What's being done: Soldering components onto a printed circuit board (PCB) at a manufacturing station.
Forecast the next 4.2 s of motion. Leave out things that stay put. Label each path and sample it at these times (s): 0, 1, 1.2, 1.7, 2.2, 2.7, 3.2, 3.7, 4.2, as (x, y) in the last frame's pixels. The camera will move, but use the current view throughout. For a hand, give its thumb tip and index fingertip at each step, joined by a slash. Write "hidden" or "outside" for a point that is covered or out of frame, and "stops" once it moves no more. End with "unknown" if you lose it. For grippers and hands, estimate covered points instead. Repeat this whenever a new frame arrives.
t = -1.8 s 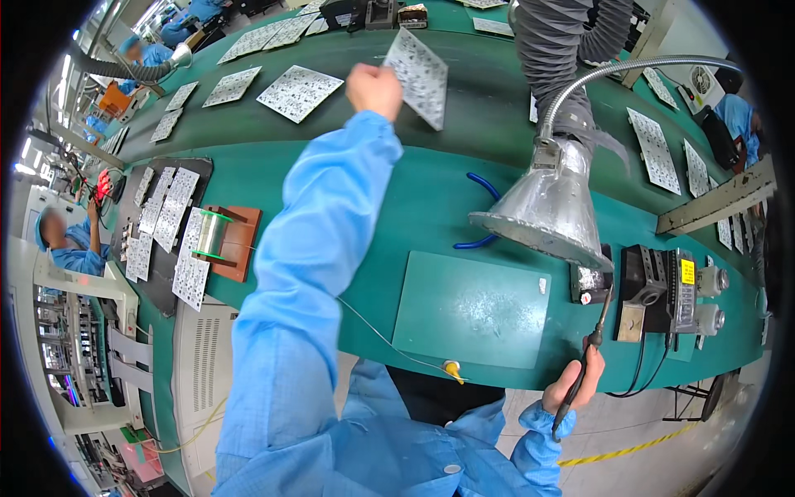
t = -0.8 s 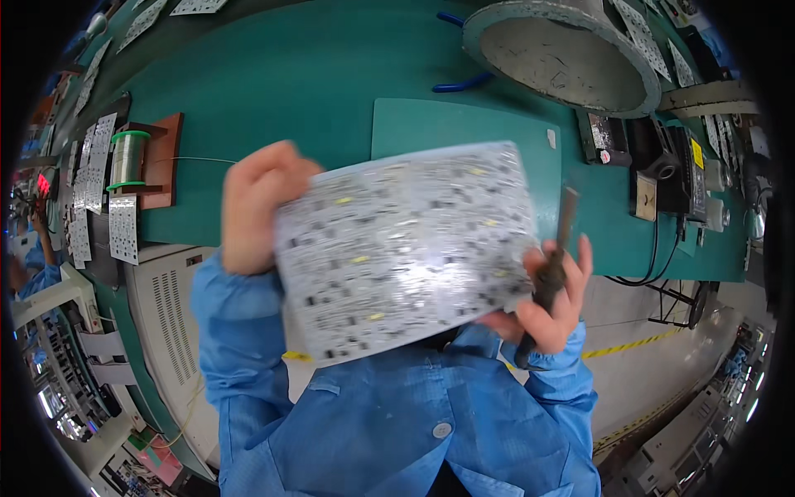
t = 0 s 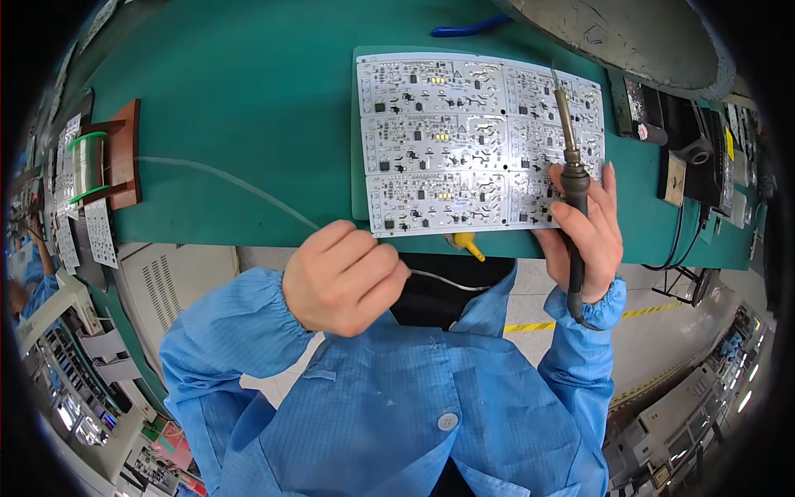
soldering iron: (574, 184) (635, 207) (574, 197) (488, 191) (493, 190) (671, 220) (626, 199) (564, 199) (560, 186)
solder wire: (280, 205) (231, 198) (224, 185) (235, 183) (234, 180) (232, 173) (211, 157) (250, 155) (250, 163)
left hand: (388, 279)/(393, 266) (362, 234)/(349, 231) (355, 188)/(343, 188) (365, 174)/(351, 176) (365, 176)/(351, 179) (361, 178)/(350, 185) (331, 154)/(327, 161) (419, 155)/(419, 151) (420, 150)/(425, 143)
right hand: (533, 228)/(558, 204) (596, 249)/(630, 220) (589, 305)/(604, 219) (500, 239)/(502, 202) (505, 240)/(512, 205) (664, 234)/(677, 207) (579, 227)/(630, 194) (577, 250)/(580, 213) (589, 215)/(577, 188)

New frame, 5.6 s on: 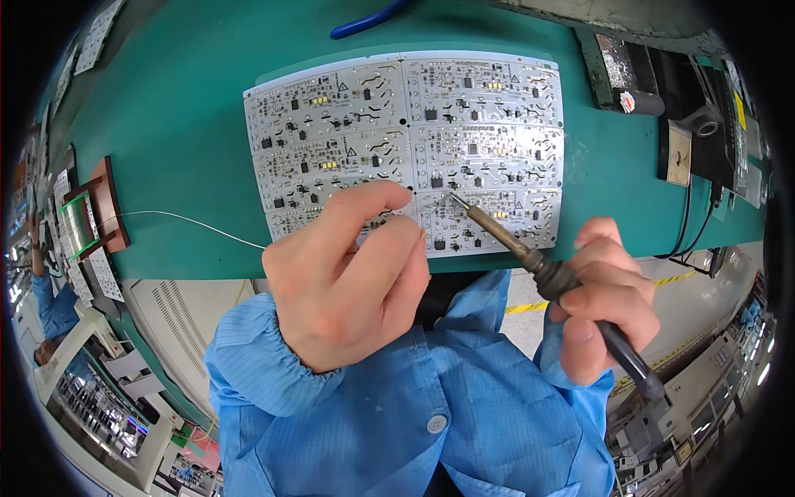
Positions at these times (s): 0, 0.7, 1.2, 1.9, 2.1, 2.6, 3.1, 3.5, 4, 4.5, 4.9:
soldering iron: (554, 280) (600, 258) (588, 260) (585, 255) (579, 227) (581, 212) (655, 177) (653, 182) (653, 183) (654, 185) (632, 189)
solder wire: (234, 237) (231, 233) (227, 206) (219, 195) (219, 170) (221, 166) (209, 139) (220, 154) (221, 177) (129, 204) (173, 239)
left hand: (391, 236)/(400, 234) (395, 233)/(406, 229) (398, 220)/(414, 212) (389, 198)/(406, 191) (393, 164)/(410, 159) (396, 156)/(411, 151) (404, 105)/(414, 95) (456, 144)/(474, 139) (444, 201)/(472, 197) (202, 151)/(214, 121) (273, 167)/(264, 167)
right hand: (565, 323)/(573, 294) (617, 309)/(623, 268) (599, 305)/(604, 273) (595, 312)/(603, 277) (597, 283)/(603, 246) (599, 269)/(602, 230) (637, 190)/(654, 153) (640, 207)/(656, 169) (637, 191)/(654, 156) (638, 197)/(659, 161) (585, 200)/(639, 163)

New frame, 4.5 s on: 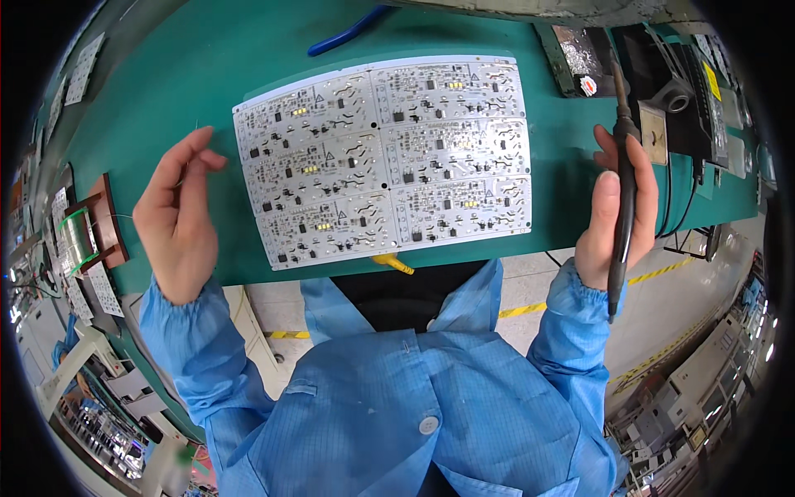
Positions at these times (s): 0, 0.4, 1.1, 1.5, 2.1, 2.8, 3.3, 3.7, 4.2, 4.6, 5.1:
white circuit board panel: (383, 159) (388, 157) (371, 270) (398, 284) (362, 280) (394, 340) (441, 346) (479, 337) (474, 319) (463, 317) (431, 315)
soldering iron: (625, 162) (601, 168) (643, 216) (641, 241) (637, 253) (629, 264) (634, 240) (635, 229) (627, 228) (634, 227) (639, 227)
solder wire: (129, 216) (167, 252) (140, 255) (129, 248) (124, 240) (155, 276) (151, 307) stops
left hand: (197, 163)/(207, 136) (262, 176)/(254, 176) (224, 269)/(189, 263) (210, 292)/(176, 290) (203, 257)/(169, 256) (222, 370)/(195, 356) (314, 427)/(208, 465) (384, 369)/(227, 492) (360, 354)/(211, 488) (346, 325)/(205, 417) (307, 291)/(170, 362)
right hand: (609, 175)/(628, 139) (557, 184)/(606, 142) (560, 261)/(662, 201) (562, 256)/(642, 245) (544, 277)/(635, 264) (556, 299)/(629, 275) (589, 283)/(636, 250) (599, 279)/(636, 232) (598, 253)/(631, 211) (602, 258)/(639, 214) (597, 263)/(644, 219)

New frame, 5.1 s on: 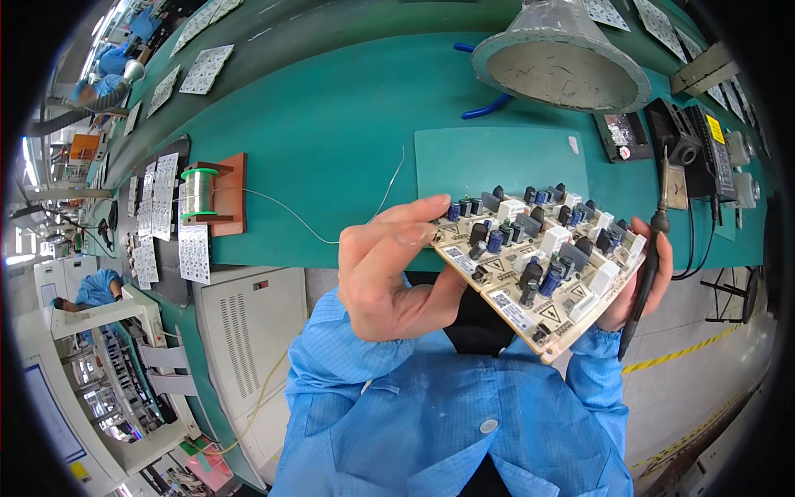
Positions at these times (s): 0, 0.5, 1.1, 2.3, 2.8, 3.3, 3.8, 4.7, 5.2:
white circuit board panel: (540, 258) (511, 246) (512, 240) (324, 49) (300, 22) (300, 22) hidden hidden hidden
white circuit board panel: hidden hidden hidden outside outside outside (295, 79) (510, 189) (514, 201)
soldering iron: (656, 236) (651, 238) (635, 222) (630, 227) (620, 231) (615, 225) (631, 227) (564, 217) (620, 208)
left hand: (473, 238)/(413, 227) (450, 235)/(404, 216) (413, 200)/(378, 205) (339, 54)/(289, 46) outside/(351, 0) (391, 1)/(379, 6) (135, 110)/(135, 106) (390, 187)/(393, 179) (409, 198)/(409, 194)
right hand: (631, 263)/(660, 233) (602, 261)/(655, 238) (606, 264)/(634, 232) (596, 248)/(630, 227) (585, 253)/(619, 231) (581, 244)/(615, 222) (590, 250)/(634, 230) (532, 252)/(552, 218) (583, 235)/(616, 200)

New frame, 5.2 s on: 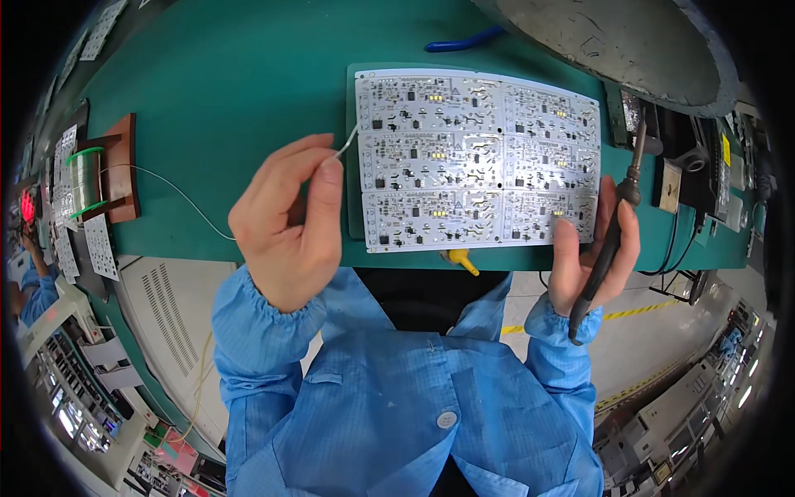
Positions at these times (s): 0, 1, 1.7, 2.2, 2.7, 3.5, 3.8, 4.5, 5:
white circuit board panel: (481, 162) (479, 153) (481, 160) (503, 162) (488, 162) (495, 161) (492, 159) (490, 156) (497, 159)
solder wire: (211, 225) (216, 230) (229, 228) (234, 221) (217, 226) (239, 219) stops
left hand: (333, 163)/(333, 156) (343, 182)/(347, 169) (355, 191)/(345, 148) (383, 186)/(377, 138) (346, 184)/(348, 174) (359, 187)/(361, 171) (360, 187)/(365, 174) (360, 186)/(361, 168) (368, 185)/(366, 162)
right hand: (568, 225)/(623, 199) (577, 221)/(627, 199) (570, 229)/(619, 200) (575, 224)/(631, 203) (575, 217)/(630, 198) (586, 221)/(638, 205) (599, 220)/(642, 205) stops

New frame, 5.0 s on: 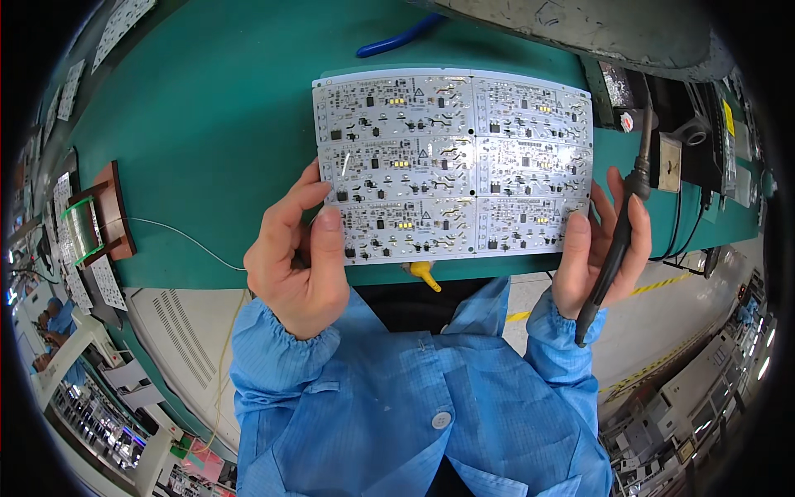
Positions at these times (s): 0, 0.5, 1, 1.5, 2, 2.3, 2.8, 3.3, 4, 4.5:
soldering iron: (631, 203) (635, 212) (637, 211) (636, 208) (636, 206) (634, 208) (633, 212) (634, 213) (640, 216) (622, 226)
solder wire: (219, 258) (222, 257) (219, 257) (215, 259) (223, 259) (224, 256) (229, 249) (229, 244) (208, 221) (313, 220)
left hand: (326, 211)/(321, 188) (327, 214)/(321, 191) (323, 210)/(322, 192) (328, 213)/(328, 197) (328, 208)/(326, 190) (318, 214)/(319, 188) (311, 217)/(312, 187) (308, 219)/(311, 193) (302, 212)/(306, 188) (491, 237)/(525, 224)

